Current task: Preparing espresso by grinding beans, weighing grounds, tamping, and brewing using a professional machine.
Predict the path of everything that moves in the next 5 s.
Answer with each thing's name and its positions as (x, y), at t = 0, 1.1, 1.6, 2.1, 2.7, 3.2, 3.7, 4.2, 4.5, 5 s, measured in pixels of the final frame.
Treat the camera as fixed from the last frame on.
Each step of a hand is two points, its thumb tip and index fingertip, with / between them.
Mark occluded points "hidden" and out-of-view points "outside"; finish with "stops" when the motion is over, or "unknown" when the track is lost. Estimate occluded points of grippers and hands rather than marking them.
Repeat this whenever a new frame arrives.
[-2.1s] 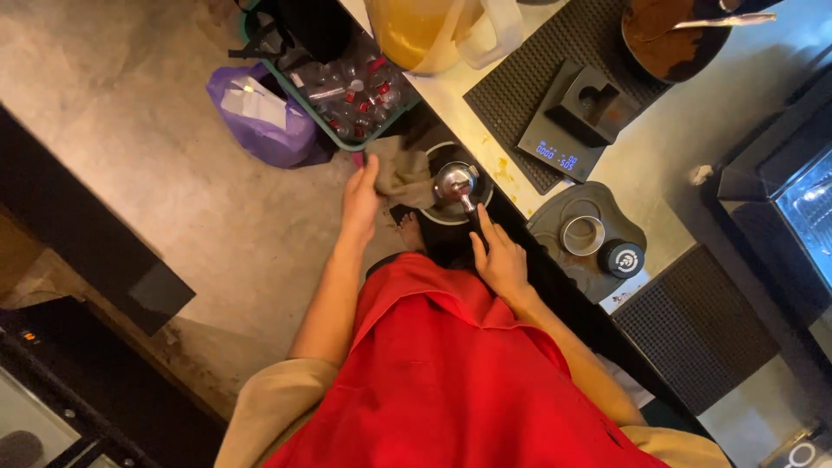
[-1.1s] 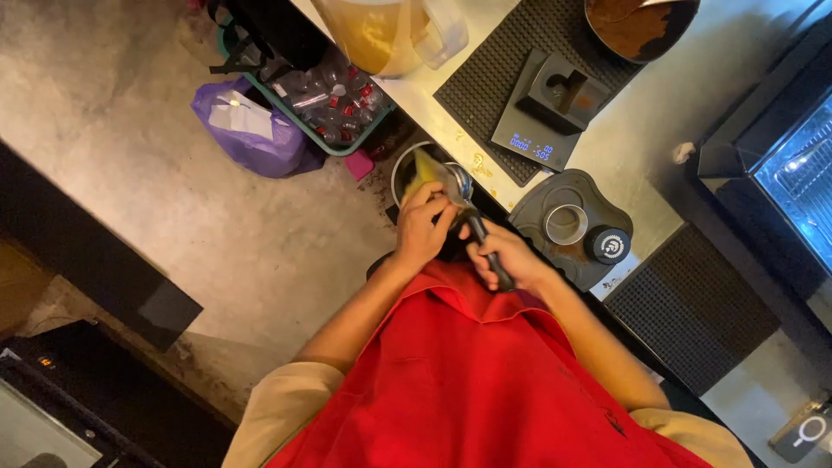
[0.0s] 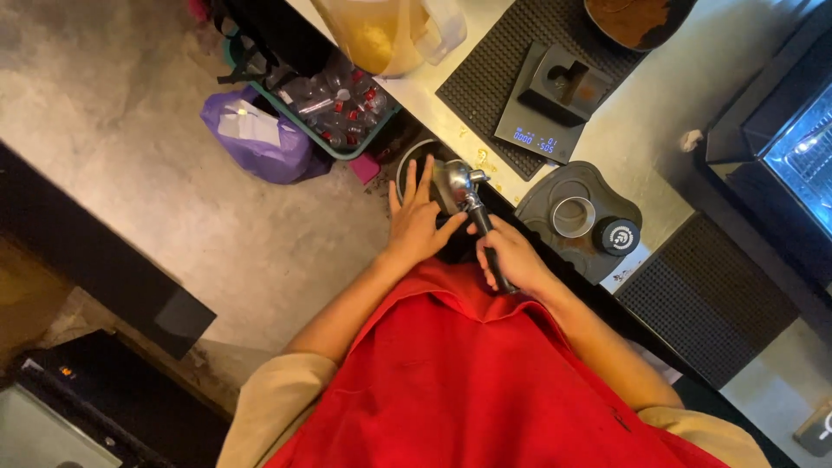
portafilter with black handle: (474, 211) (571, 264) (697, 276) (669, 114) (623, 74) (608, 76) (629, 64) stops
brown wiping cloth: (434, 185) (395, 179) stops
metal dosing ring: (572, 216) (572, 216) (637, 245) (640, 97) (598, 51) (588, 53) (597, 47) stops
left hand: (461, 213)/(450, 199) (581, 241)/(594, 207) (639, 275)/(660, 198) (577, 139)/(588, 41) (538, 108)/(561, 38) (536, 106)/(561, 33) (496, 78)/(490, 35) (504, 72)/(495, 39) (501, 79)/(495, 41) (500, 82)/(495, 43)
right hand: (483, 241)/(468, 234) (570, 295)/(569, 270) (698, 301)/(684, 281) (666, 139)/(664, 122) (627, 99)/(638, 85) (607, 103)/(620, 92) (682, 78)/(709, 61) outside (711, 21)/(708, 3) (739, 11)/outside

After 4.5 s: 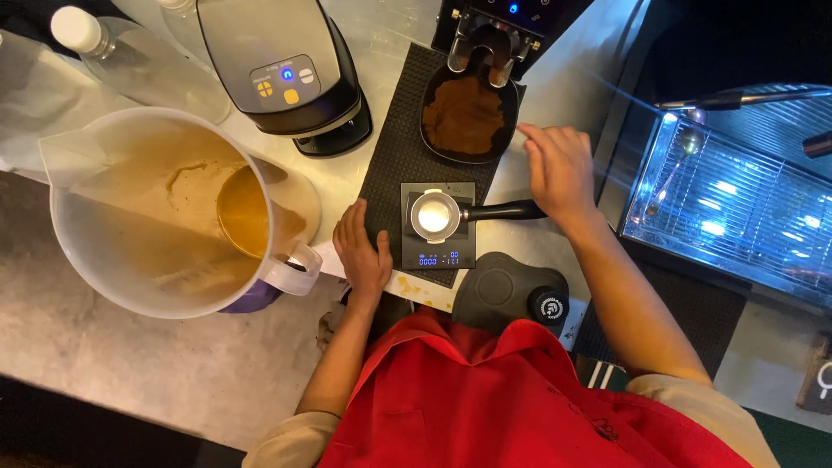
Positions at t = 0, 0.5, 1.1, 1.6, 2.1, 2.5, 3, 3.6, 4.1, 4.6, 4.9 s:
long metal spoon: (517, 120) (522, 107) (516, 118) (501, 179) (540, 131) (503, 131) (508, 186) (552, 139) (503, 133) (506, 198) (521, 189)
left hand: (384, 227)/(364, 202) (385, 227)/(365, 202) (385, 225)/(362, 202) (389, 221)/(383, 207) stops
right hand: (525, 141)/(516, 127) (546, 120)/(532, 108) (546, 116)/(533, 108) (544, 168)/(526, 164) (562, 150)/(553, 139) (529, 128)/(515, 122) (552, 187)/(532, 175) (602, 147)/(587, 137) (539, 121)/(523, 121) (552, 195)/(535, 192) (567, 188)/(552, 181)

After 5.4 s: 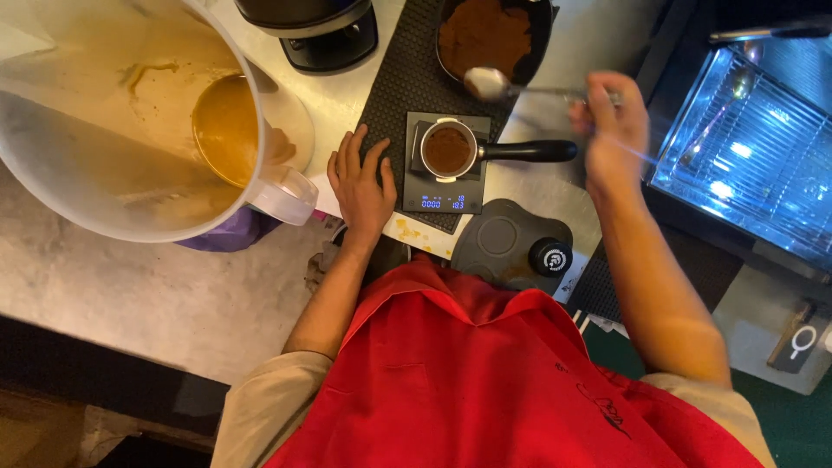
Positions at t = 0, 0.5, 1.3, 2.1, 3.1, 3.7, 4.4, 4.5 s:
portafilter with black handle: (485, 151) (488, 150) (510, 322) (521, 326) (523, 326) (520, 324) (525, 323) (530, 326)
metal dosing ring: (449, 148) (448, 147) (518, 306) (493, 238) stops
round black coffee distributor: (551, 257) (551, 257) (551, 257) (553, 261) (537, 309) (541, 314) (558, 264) (552, 256)
long metal spoon: (541, 91) (529, 20) stops
left hand: (385, 159)/(388, 143) (385, 162)/(389, 143) (537, 331)/(562, 288) (533, 260)/(574, 253) (516, 328)/(547, 290) (529, 333)/(531, 329) (544, 289)/(567, 265) (541, 272)/(569, 252)
right hand: (597, 91)/(593, 79) (493, 129)/(508, 168) (498, 333)/(488, 341) (507, 335)/(501, 345) (511, 335)/(504, 333) (509, 332)/(503, 330) (518, 333)/(510, 347) (523, 336)/(516, 359)

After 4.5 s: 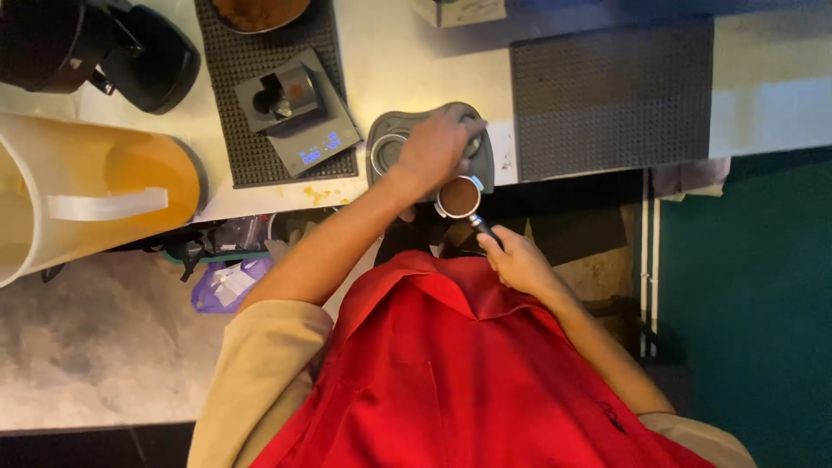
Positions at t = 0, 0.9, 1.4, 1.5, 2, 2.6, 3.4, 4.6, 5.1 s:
portafilter with black handle: (472, 218) (101, 78) (103, 79) (105, 79) (130, 91) (500, 97) (646, 98) (747, 48) outside
left hand: (466, 161)/(482, 125) (270, 169)/(255, 145) (262, 164)/(256, 146) (264, 164)/(257, 147) (278, 169)/(272, 158) (459, 151)/(465, 156) (650, 115)/(650, 115) (761, 65)/(744, 56) (620, 79)/(616, 61)
right hand: (482, 234)/(489, 261) (118, 101)/(142, 115) (116, 105)/(141, 107) (115, 106)/(141, 106) (153, 131)/(179, 127) (516, 128)/(512, 153) (724, 107)/(726, 74) (723, 118)/(703, 54) outside

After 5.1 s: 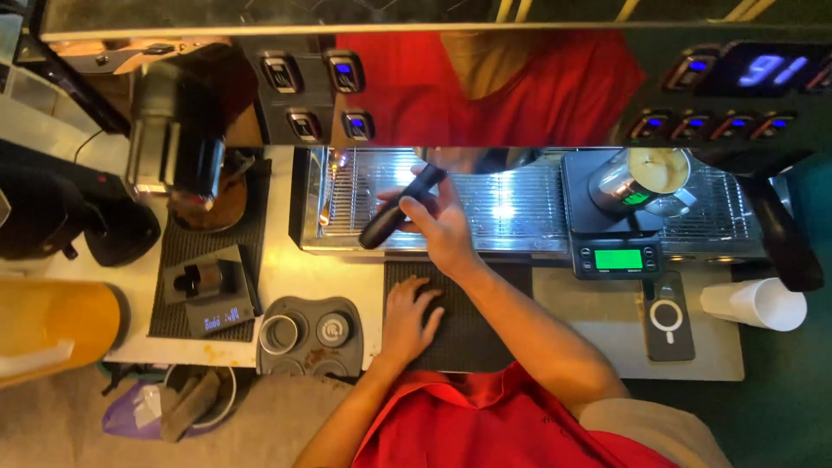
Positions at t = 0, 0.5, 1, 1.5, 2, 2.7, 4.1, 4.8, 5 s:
portafilter with black handle: (416, 192) (501, 204) (537, 198) stops
portafilter with black handle: (772, 218) (772, 218) (772, 218) (772, 218) (772, 218) (772, 218) (772, 218) (629, 195) (594, 180)
black scale with green display: (614, 231) (614, 231) (614, 231) (614, 231) (614, 231) (577, 231) (446, 244) stops
small steel pitcher: (640, 181) (640, 181) (640, 181) (640, 181) (640, 181) (597, 179) (449, 187) stops
left hand: (439, 307)/(438, 293) (442, 309)/(438, 291) (485, 320)/(484, 301) (567, 334)/(571, 310) (585, 306)/(565, 284) (557, 276)/(527, 239) (485, 325)/(485, 312) (574, 314)/(565, 300) (579, 325)/(575, 309)
right hand: (405, 201)/(418, 172) (515, 195)/(494, 175) (559, 247)/(524, 258) (786, 319)/(783, 291) outside (606, 247)/(608, 214) (656, 228)/(813, 152) (632, 189)/(625, 177) (601, 172)/(604, 156)

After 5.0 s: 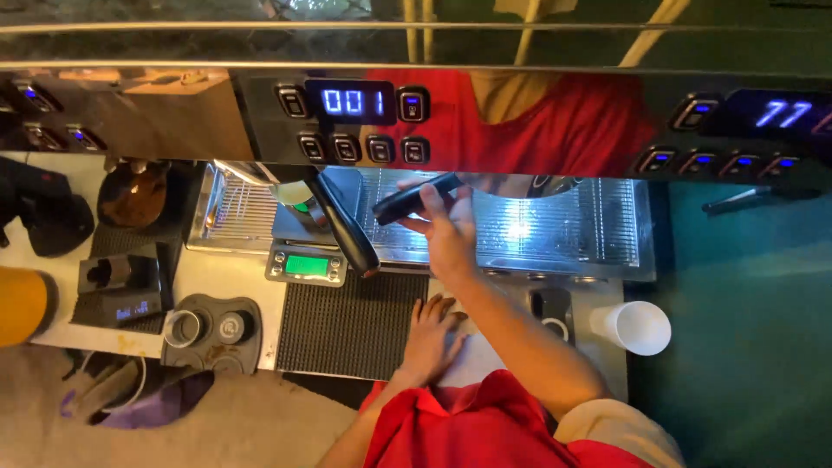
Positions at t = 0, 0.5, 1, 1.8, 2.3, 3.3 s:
portafilter with black handle: (429, 192) (484, 284) (186, 394) (108, 380) (106, 385) (67, 387)
brown wiping cloth: (104, 387) (104, 387) (104, 387) (28, 411) (30, 403) (69, 380)
left hand: (463, 334)/(461, 318) (382, 343)/(387, 335) (181, 421)/(186, 414) (14, 420)/(61, 422) (23, 399)/(89, 389) (113, 397)/(102, 381)
right hand: (428, 185)/(444, 170) (484, 334)/(464, 307) (216, 395)/(211, 408) (136, 392)/(125, 370) (128, 402)/(124, 394) (84, 398)/(91, 403)

